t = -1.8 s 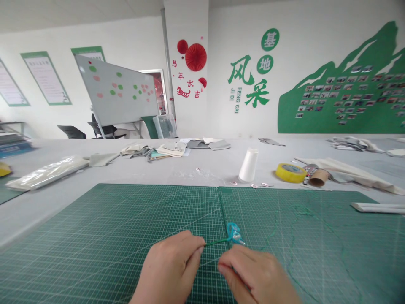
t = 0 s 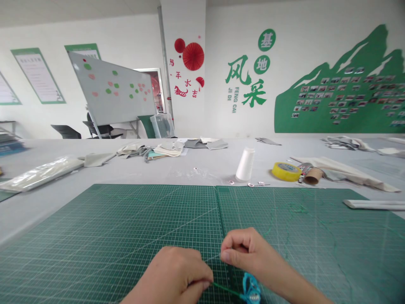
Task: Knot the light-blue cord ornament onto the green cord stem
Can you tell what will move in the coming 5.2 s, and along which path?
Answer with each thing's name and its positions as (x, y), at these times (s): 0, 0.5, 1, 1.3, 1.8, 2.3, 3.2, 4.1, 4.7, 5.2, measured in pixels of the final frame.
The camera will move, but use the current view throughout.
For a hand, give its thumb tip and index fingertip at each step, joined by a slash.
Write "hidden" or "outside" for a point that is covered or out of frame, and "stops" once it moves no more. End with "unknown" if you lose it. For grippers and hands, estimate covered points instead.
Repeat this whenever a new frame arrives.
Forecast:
light-blue cord ornament with green cord stem: (247, 292) (227, 258) (222, 224) (224, 224) (247, 264) (256, 296) (224, 236) (241, 253) (253, 296) (212, 252)
left hand: (198, 277)/(201, 302) (195, 257)/(195, 278) (191, 239)/(198, 242) (194, 238)/(201, 246) (205, 262)/(211, 279) (206, 303)/outside (192, 245)/(198, 257) (203, 255)/(208, 271) (204, 282)/outside (193, 253)/(192, 272)
right hand: (217, 253)/(226, 266) (221, 254)/(222, 270) (220, 257)/(213, 269) (216, 255)/(214, 270) (213, 254)/(217, 267) (217, 267)/(218, 275) (216, 266)/(215, 282) (213, 254)/(218, 264) (216, 258)/(223, 270) (218, 257)/(221, 276)

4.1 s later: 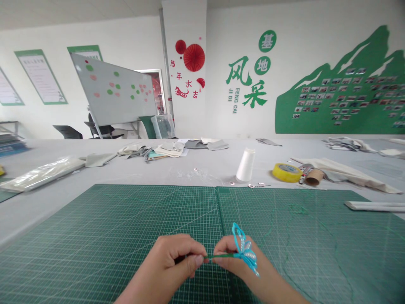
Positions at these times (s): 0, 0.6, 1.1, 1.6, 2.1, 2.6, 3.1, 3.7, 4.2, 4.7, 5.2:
light-blue cord ornament with green cord stem: (240, 253) (253, 297) (212, 253) (224, 231) (224, 225) (246, 256) (253, 298) (210, 259) (224, 233) (224, 226) (242, 248)
left hand: (203, 255)/(207, 271) (203, 283)/outside (193, 254)/(192, 272) (191, 240)/(199, 243) (193, 238)/(200, 242) (206, 255)/(212, 271) (202, 280)/outside (194, 255)/(196, 274) (192, 241)/(199, 247) (194, 238)/(201, 245) (204, 253)/(210, 268)
right hand: (212, 255)/(218, 265) (216, 258)/(222, 270) (218, 258)/(221, 277) (225, 256)/(224, 278) (222, 256)/(218, 272) (215, 247)/(219, 262) (217, 258)/(222, 271) (221, 257)/(223, 278) (225, 258)/(223, 278) (221, 257)/(216, 273) (216, 250)/(216, 260)

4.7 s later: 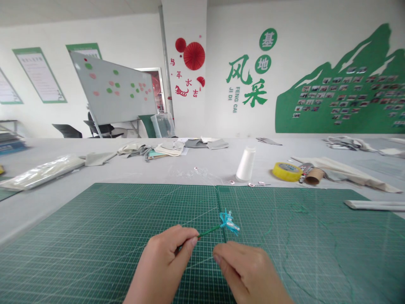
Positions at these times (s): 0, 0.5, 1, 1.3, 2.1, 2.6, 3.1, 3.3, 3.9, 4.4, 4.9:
light-blue cord ornament with green cord stem: (225, 225) (242, 247) (259, 298) (251, 295) (222, 225) (221, 222) (221, 231) (220, 234) (220, 239) (215, 220) (221, 222)
left hand: (194, 236)/(201, 243) (205, 252)/(210, 267) (210, 292)/outside (203, 283)/(207, 302) (192, 237)/(198, 244) (192, 235)/(202, 235) (195, 239)/(193, 260) (192, 242)/(188, 264) (192, 246)/(187, 268) (193, 232)/(192, 252) (199, 236)/(199, 255)
right hand: (222, 256)/(217, 271) (216, 248)/(216, 259) (218, 260)/(221, 269) (217, 254)/(223, 269) (226, 255)/(223, 275) (229, 259)/(210, 248) (225, 259)/(207, 252) (234, 252)/(220, 248) (252, 233)/(246, 236) (238, 287)/(238, 272) (212, 260)/(208, 233)

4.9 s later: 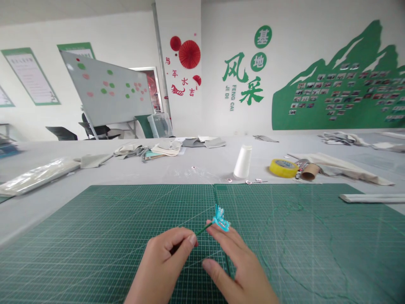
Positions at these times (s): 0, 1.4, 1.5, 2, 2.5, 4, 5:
light-blue cord ornament with green cord stem: (217, 220) (228, 230) (225, 226) (226, 226) (246, 269) (221, 232) (248, 282)
left hand: (195, 235)/(195, 254) (202, 243)/(205, 257) (200, 242)/(200, 252) (198, 244)/(197, 256) (205, 264)/(206, 286) (191, 240)/(192, 255) (208, 275)/(209, 292)

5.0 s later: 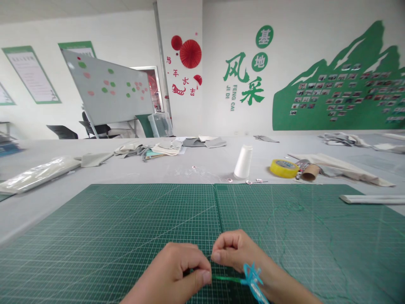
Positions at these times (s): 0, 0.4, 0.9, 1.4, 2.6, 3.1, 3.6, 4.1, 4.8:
light-blue cord ornament with green cord stem: (249, 281) (254, 301) (235, 263) (222, 236) (234, 247) (253, 297) (248, 299) (224, 245) (223, 232)
left hand: (209, 274)/(210, 291) (207, 292)/outside (200, 267)/(204, 288) (193, 243)/(193, 260) (204, 252)/(202, 268) (209, 288)/outside (204, 292)/outside (195, 253)/(189, 277) (199, 243)/(196, 257)
right hand: (209, 259)/(216, 264) (214, 261)/(221, 268) (219, 259)/(220, 272) (220, 263)/(219, 281) (211, 255)/(217, 266) (213, 261)/(216, 267) (216, 263)/(218, 272) (219, 262)/(221, 284) (214, 263)/(215, 278)

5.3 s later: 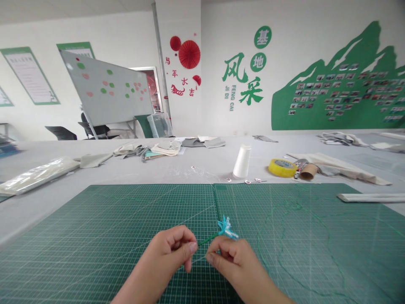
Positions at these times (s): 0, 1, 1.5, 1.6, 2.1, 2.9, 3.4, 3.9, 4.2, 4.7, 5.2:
light-blue cord ornament with green cord stem: (223, 231) (249, 297) (234, 263) (231, 257) (221, 235) (228, 237) (238, 256) (253, 300) (245, 299) (207, 265) (224, 238)
left hand: (198, 244)/(195, 255) (202, 294)/outside (197, 274)/(197, 299) (197, 267)/(197, 288) (194, 246)/(194, 263) (201, 250)/(201, 262) (203, 263)/(205, 276) (203, 299)/outside (200, 292)/outside (196, 263)/(196, 287) (194, 248)/(193, 267)
right hand: (206, 256)/(209, 268) (209, 268)/(215, 273) (215, 265)/(215, 277) (216, 263)/(217, 279) (219, 263)/(217, 280) (212, 255)/(204, 266) (206, 258)/(210, 269) (208, 280)/(216, 285) (213, 272)/(217, 282) (216, 259)/(215, 274) (220, 259)/(219, 278)

